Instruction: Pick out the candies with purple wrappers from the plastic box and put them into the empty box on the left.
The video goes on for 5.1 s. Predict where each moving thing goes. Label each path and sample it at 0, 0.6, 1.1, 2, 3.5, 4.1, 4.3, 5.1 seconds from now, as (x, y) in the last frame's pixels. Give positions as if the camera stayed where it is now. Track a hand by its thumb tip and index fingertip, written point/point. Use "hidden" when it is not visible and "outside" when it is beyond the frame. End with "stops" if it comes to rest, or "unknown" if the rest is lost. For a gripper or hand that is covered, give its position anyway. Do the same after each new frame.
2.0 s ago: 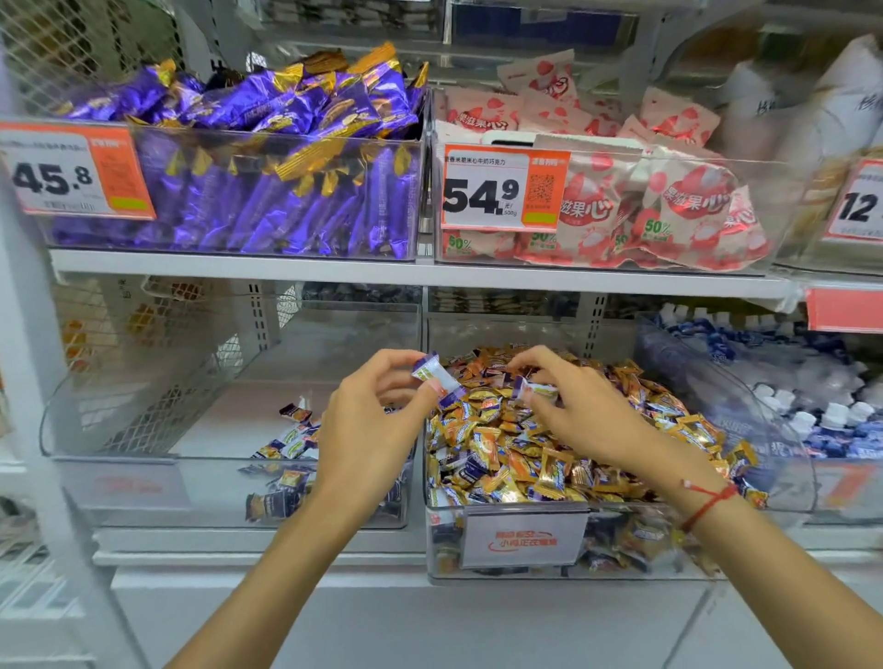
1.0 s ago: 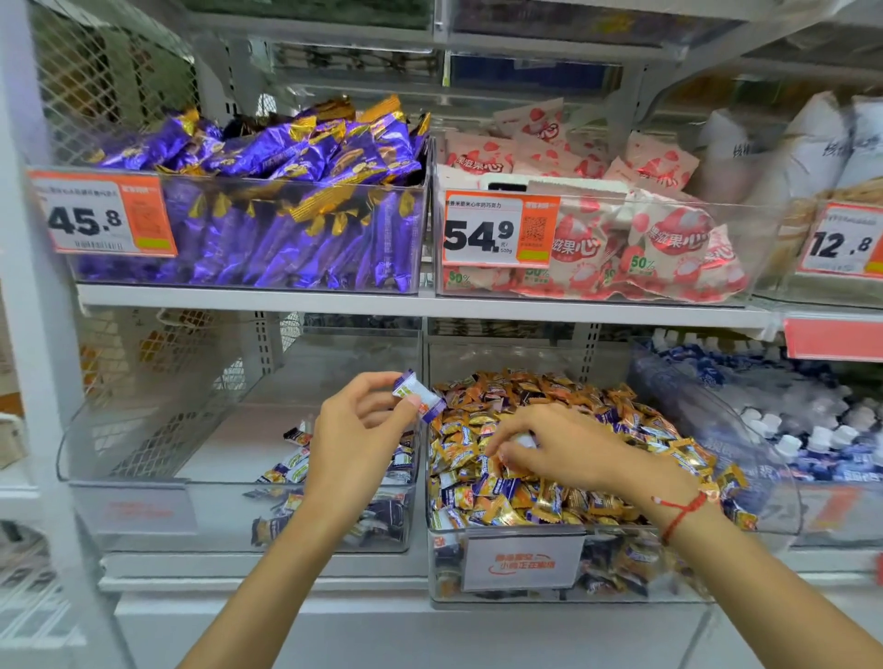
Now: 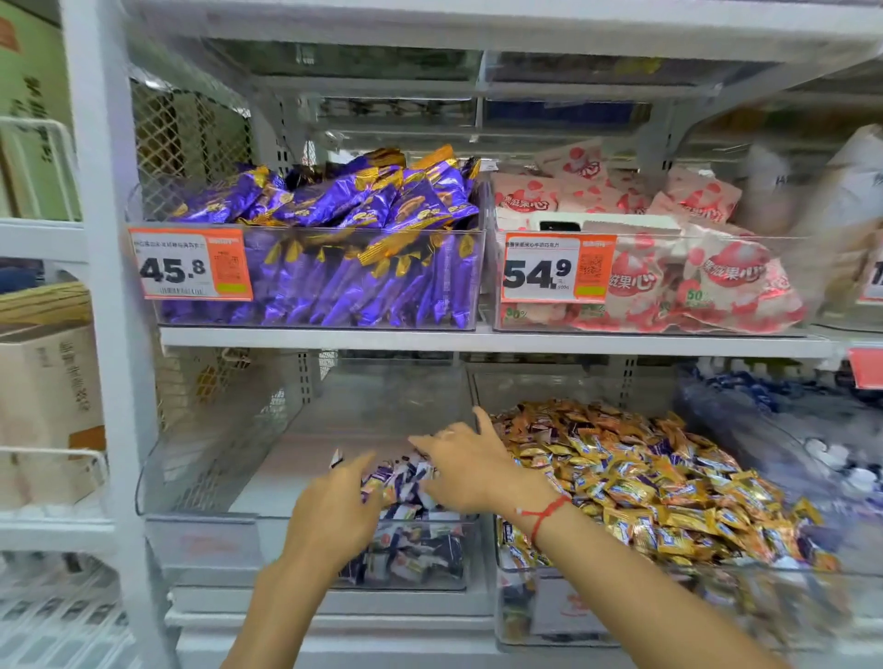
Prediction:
purple and white candy: hidden hidden hidden hidden (614, 454) (610, 471) (623, 452) hidden
left hand: (382, 483)/(376, 445) (641, 486)/(644, 447) (582, 440)/(586, 401) (601, 487)/(598, 456) (583, 422)/(593, 400) (590, 438)/(596, 413) (570, 428)/(571, 401) (445, 436)/(456, 411)
right hand: (424, 476)/(412, 435) (702, 470)/(706, 455) (591, 445)/(600, 432) (671, 468)/(664, 471) (604, 464)/(594, 434) (592, 473)/(582, 446) (620, 461)/(613, 438) (509, 459)/(493, 447)

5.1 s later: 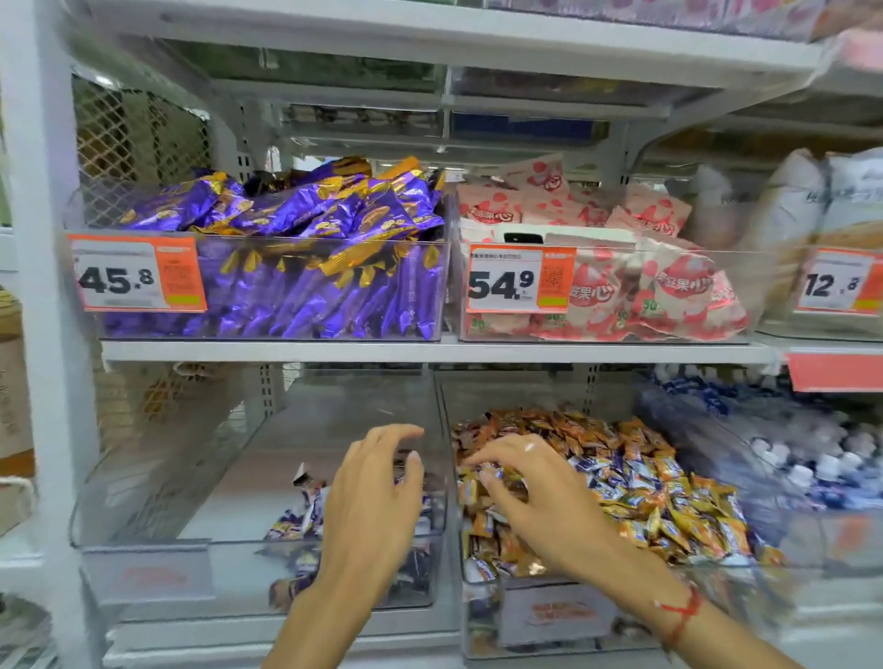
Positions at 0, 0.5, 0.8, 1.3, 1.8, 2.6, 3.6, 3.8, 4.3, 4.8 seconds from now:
purple and white candy: hidden hidden hidden (607, 541) (581, 514) (558, 472) (570, 504) (560, 466) (316, 451) hidden
bunch of purple and white candies: hidden hidden hidden hidden (636, 446) (630, 456) (653, 486) (631, 455) (393, 443) hidden
left hand: (413, 449)/(424, 423) (573, 504)/(576, 473) (571, 499)/(567, 463) (605, 486)/(587, 441) (595, 511)/(586, 453) (572, 467)/(569, 442) (599, 499)/(581, 489) (591, 463)/(576, 458) (341, 428)/(338, 430) (519, 433)/(533, 424)
right hand: (477, 470)/(461, 458) (588, 457)/(619, 456) (572, 479)/(556, 448) (624, 472)/(578, 439) (623, 453)/(613, 436) (610, 455)/(616, 468) (617, 511)/(629, 499) (594, 467)/(611, 473) (366, 467)/(380, 435) (576, 460)/(563, 461)

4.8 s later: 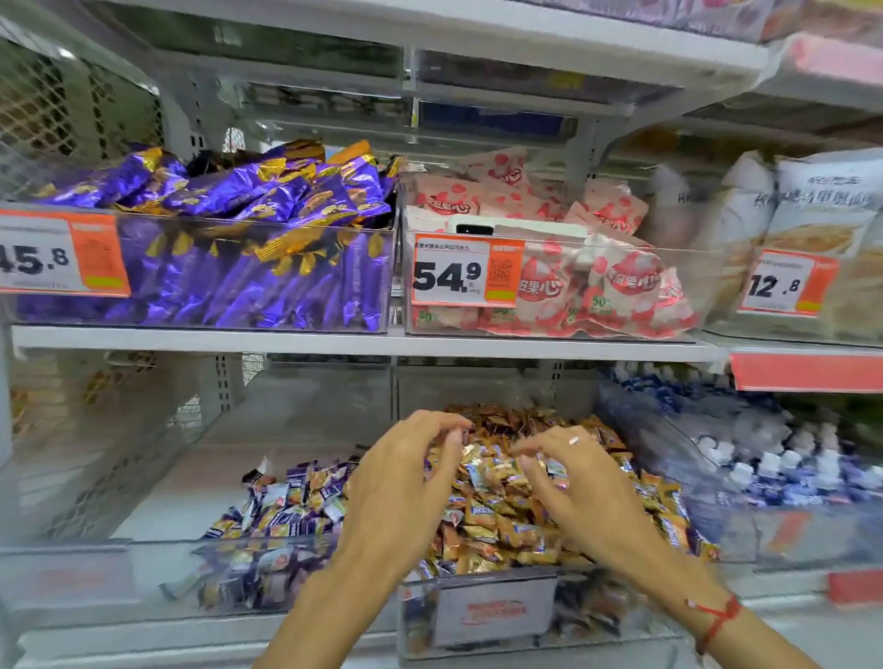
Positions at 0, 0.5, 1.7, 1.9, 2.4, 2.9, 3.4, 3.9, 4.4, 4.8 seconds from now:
purple and white candy: hidden hidden (519, 518) (501, 513) (485, 482) (479, 489) (485, 478) (460, 465) (350, 432) hidden
bunch of purple and white candies: hidden hidden hidden hidden (574, 434) (573, 433) (560, 437) (555, 431) (477, 415) hidden
left hand: (458, 428)/(474, 419) (526, 516)/(529, 478) (550, 522)/(537, 473) (529, 510)/(524, 468) (512, 482)/(509, 432) (503, 489)/(513, 439) (511, 489)/(512, 436) (485, 478)/(484, 434) (369, 449)/(372, 402) (297, 477)/(283, 414)
right hand: (518, 456)/(508, 457) (537, 429)/(562, 433) (543, 497)/(523, 493) (570, 465)/(549, 459) (552, 440)/(547, 448) (550, 436)/(546, 441) (533, 444)/(542, 464) (526, 439)/(552, 454) (461, 406)/(470, 411) (329, 477)/(326, 443)

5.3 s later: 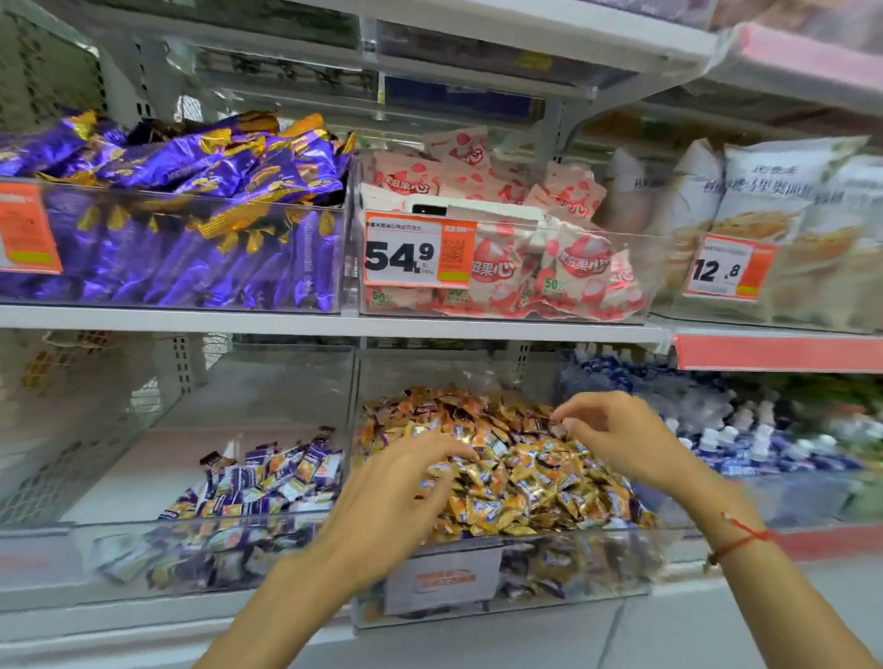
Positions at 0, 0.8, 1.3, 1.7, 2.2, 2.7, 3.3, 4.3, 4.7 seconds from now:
purple and white candy: hidden hidden hidden (499, 439) (475, 461) (479, 436) (414, 406) hidden hidden
bunch of purple and white candies: hidden hidden hidden hidden (540, 445) (544, 438) (465, 416) hidden hidden
left hand: (453, 465)/(478, 444) (488, 447)/(483, 416) (572, 487)/(569, 467) (502, 452)/(506, 430) (505, 465)/(488, 433) (506, 436)/(485, 406) (417, 412)/(429, 397) (493, 457)/(511, 429) (511, 458)/(521, 430)
right hand: (561, 421)/(547, 426) (640, 462)/(617, 441) (626, 486)/(618, 469) (596, 523)/(612, 511) (522, 443)/(543, 445) (529, 424)/(531, 431) (455, 397)/(445, 394) (558, 448)/(545, 453) (565, 479)/(545, 474)

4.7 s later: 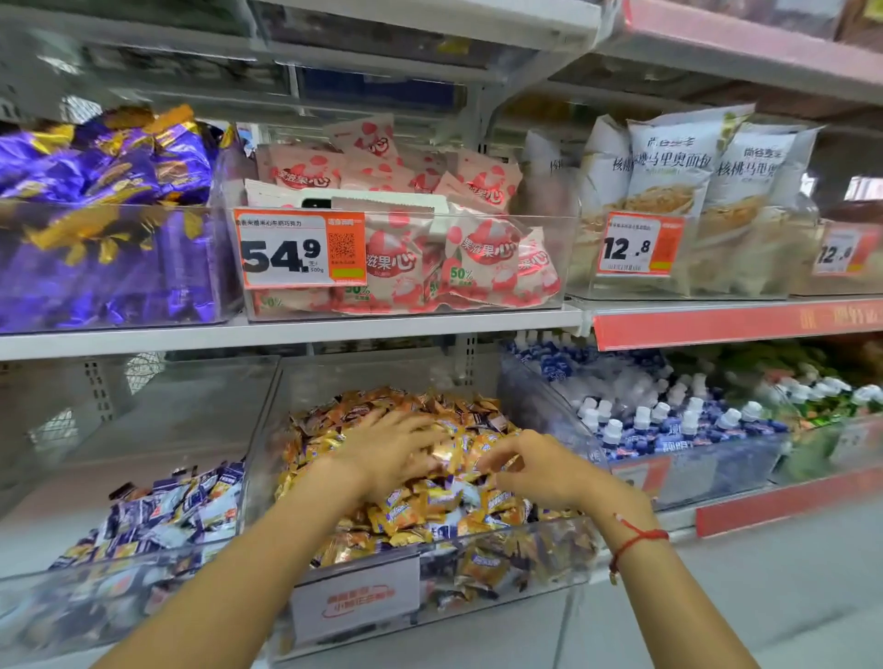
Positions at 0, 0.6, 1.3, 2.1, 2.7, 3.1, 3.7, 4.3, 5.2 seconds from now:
bunch of purple and white candies: hidden (473, 456) (470, 457) (536, 423) (513, 435) (497, 395) (508, 409) (534, 431) (537, 419)
purple and white candy: hidden hidden hidden hidden (473, 479) (465, 445) (454, 392) hidden hidden
left hand: (438, 459)/(451, 428) (421, 470)/(435, 444) (407, 469)/(427, 465) (510, 478)/(500, 466) (475, 479)/(460, 472) (457, 418)/(460, 410) (450, 399)/(449, 393) (476, 487)/(487, 466) (481, 489)/(462, 470)
right hand: (493, 475)/(474, 471) (464, 455)/(472, 442) (463, 485)/(446, 469) (512, 413)/(512, 427) (495, 438)/(480, 441) (482, 371)/(479, 399) (469, 377)/(469, 391) (501, 403)/(508, 404) (497, 397)/(520, 448)

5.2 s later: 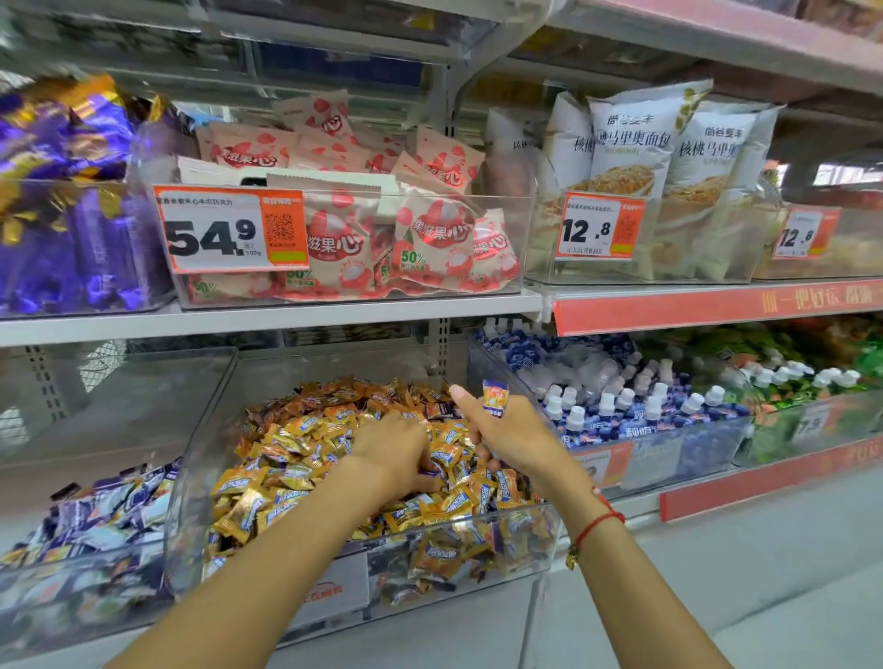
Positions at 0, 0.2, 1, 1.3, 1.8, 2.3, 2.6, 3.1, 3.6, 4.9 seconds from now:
bunch of purple and white candies: (494, 407) (486, 444) (432, 418) (370, 407) hidden hidden hidden hidden hidden hidden
purple and white candy: hidden hidden hidden hidden hidden hidden hidden hidden (364, 454) (301, 465)
left hand: (442, 479)/(425, 461) (443, 452)/(430, 446) (370, 491)/(367, 469) (272, 432)/(267, 421) (21, 457)/(30, 424) (236, 416)/(263, 396) (386, 513)/(410, 468) (363, 462)/(370, 427) (347, 444)/(352, 400) (309, 444)/(307, 421)
right hand: (453, 385)/(476, 437) (470, 365)/(472, 434) (418, 415)/(417, 436) (353, 402)/(341, 389) (65, 455)/(103, 422) (371, 422)/(348, 432) (483, 446)/(462, 429) (429, 500)/(446, 488) (363, 432)/(380, 423) (403, 507)/(421, 502)

